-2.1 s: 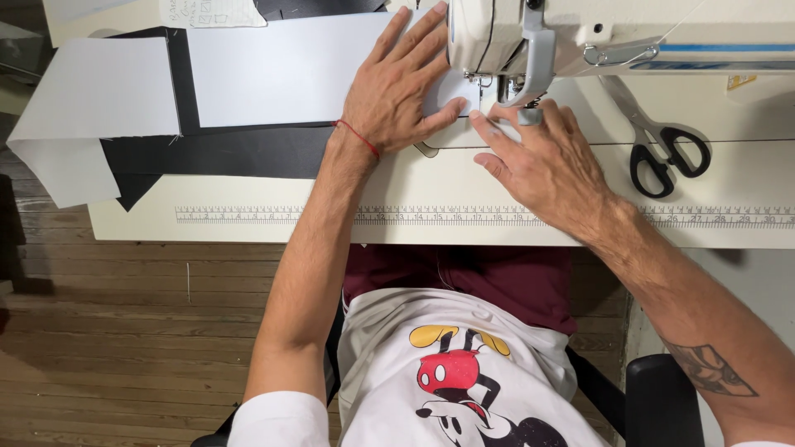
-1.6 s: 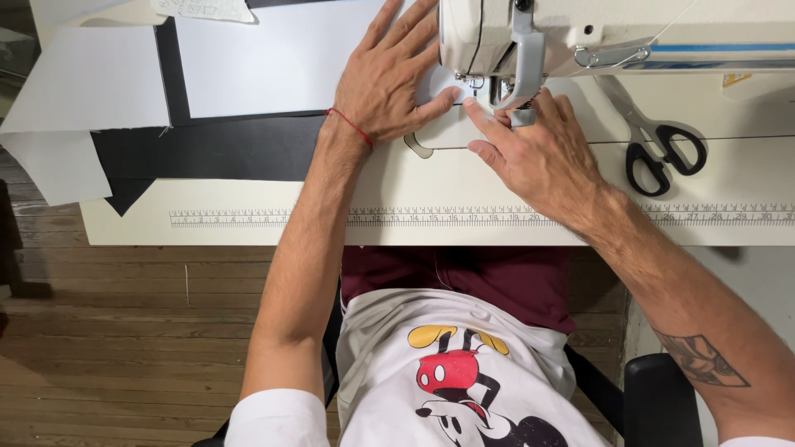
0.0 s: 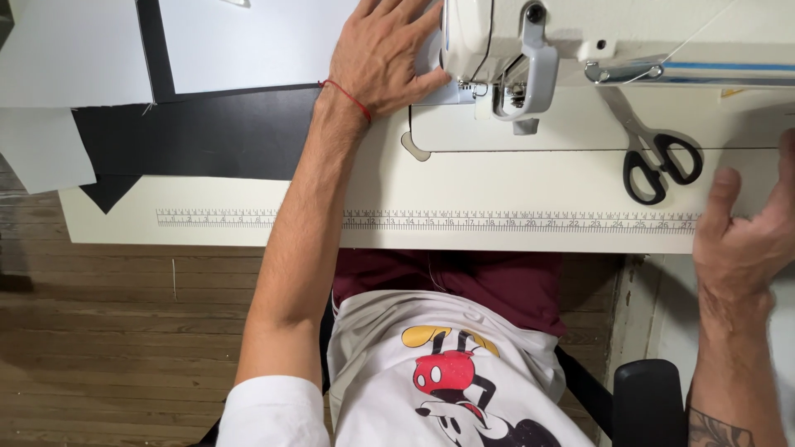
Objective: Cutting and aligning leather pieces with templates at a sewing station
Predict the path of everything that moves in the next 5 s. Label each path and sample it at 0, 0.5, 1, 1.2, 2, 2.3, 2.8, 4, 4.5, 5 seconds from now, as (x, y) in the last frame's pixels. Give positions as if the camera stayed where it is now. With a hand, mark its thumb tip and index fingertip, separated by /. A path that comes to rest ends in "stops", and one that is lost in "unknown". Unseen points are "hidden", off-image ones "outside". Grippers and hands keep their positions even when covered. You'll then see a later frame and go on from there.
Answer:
black and white leather strip: (255, 43) (251, 37) (238, 39) (238, 40) (212, 84) (204, 88) (232, 106) (207, 100) (222, 98) (222, 98)
black-handled scissors: (643, 139) (643, 139) (645, 144) (633, 143) (451, 223) (393, 126) (396, 262) (346, 124) (594, 167) (666, 116)
left hand: (448, 66)/(450, 3) (455, 64)/(454, 15) (464, 68)/outside (455, 13)/outside outside (300, 32)/(276, 33) (340, 120)/(323, 104) (305, 80)/(292, 87) unknown

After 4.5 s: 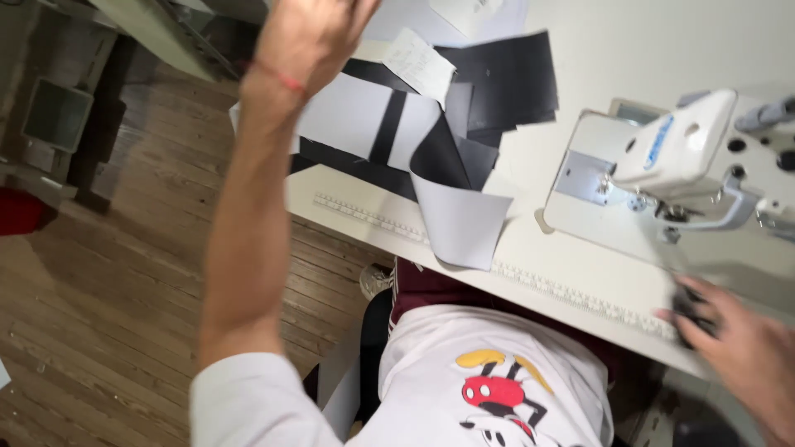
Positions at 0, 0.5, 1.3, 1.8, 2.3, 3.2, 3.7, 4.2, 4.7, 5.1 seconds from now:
black and white leather strip: (410, 137) (410, 137) (416, 163) (471, 219) (472, 200) (466, 198) (478, 190) (482, 186) (474, 182) (477, 181)
black-handled scissors: (683, 288) (763, 264) stops
right hand: (663, 320)/(669, 281) (586, 284)/(591, 245) (574, 265)/(582, 215) (742, 386)/(717, 336) unknown

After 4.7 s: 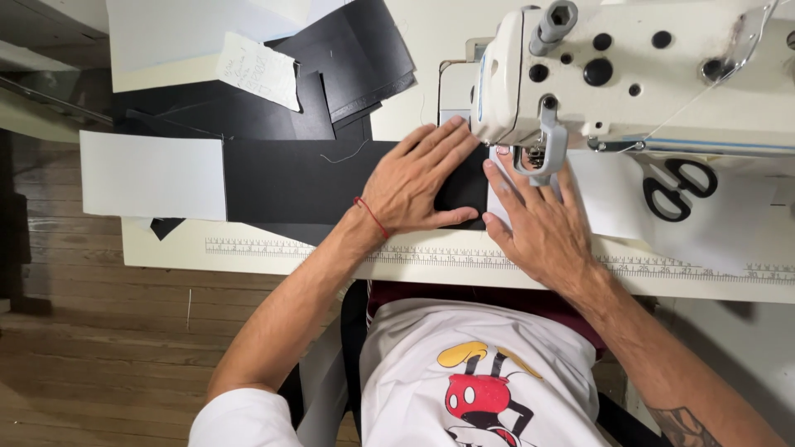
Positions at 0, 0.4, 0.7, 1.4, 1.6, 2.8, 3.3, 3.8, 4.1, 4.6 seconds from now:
left hand: (479, 211)/(479, 138) (486, 174)/(474, 107) (486, 204)/(490, 151) (485, 196)/(486, 143) (485, 196)/(485, 142) (483, 194)/(488, 143) (483, 191)/(489, 141) stops

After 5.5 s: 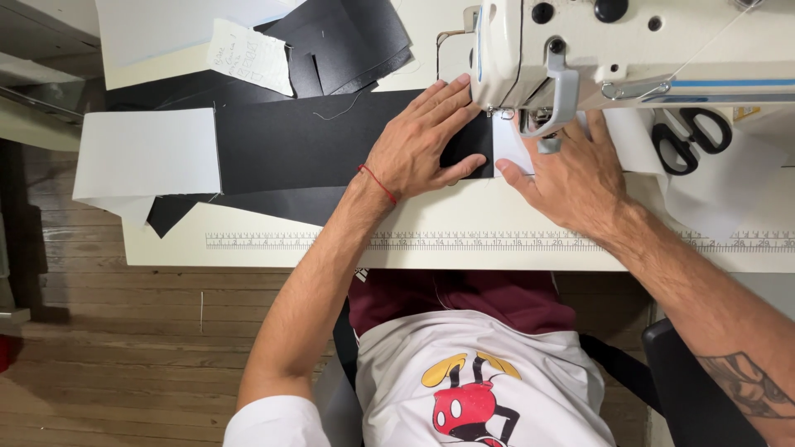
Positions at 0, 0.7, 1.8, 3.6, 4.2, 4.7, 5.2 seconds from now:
black and white leather strip: (356, 139) (355, 123) (353, 104) (344, 71) (342, 76) (349, 83) (365, 111)
black-handled scissors: (677, 125) (677, 125) (677, 125) (677, 125) (677, 125) (647, 121) (666, 210)
left hand: (487, 156)/(479, 104) (485, 139)/(481, 87) (480, 120)/(485, 74) (479, 93)/(492, 33) (480, 99)/(491, 43) (467, 35)/(476, 27) (426, 21)/(407, 21)
right hand: (502, 165)/(518, 116) (500, 150)/(533, 131) (504, 188)/(499, 135) unknown

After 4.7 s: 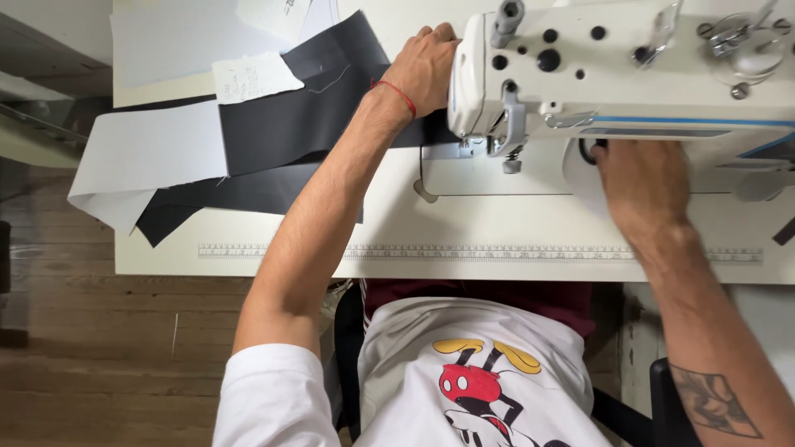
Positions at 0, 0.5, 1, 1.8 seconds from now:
black and white leather strip: (345, 109) (360, 134) (334, 195) (328, 190)
black-handled scissors: (596, 149) (613, 220) (427, 206) (425, 227)
left hand: (449, 75)/(456, 69) (415, 61)/(398, 60) (367, 106)/(354, 114) (349, 122)/(343, 112)
right hand: (590, 155)/(614, 129) (601, 250)/(633, 208) (452, 207)/(407, 212) (446, 238)/(413, 246)

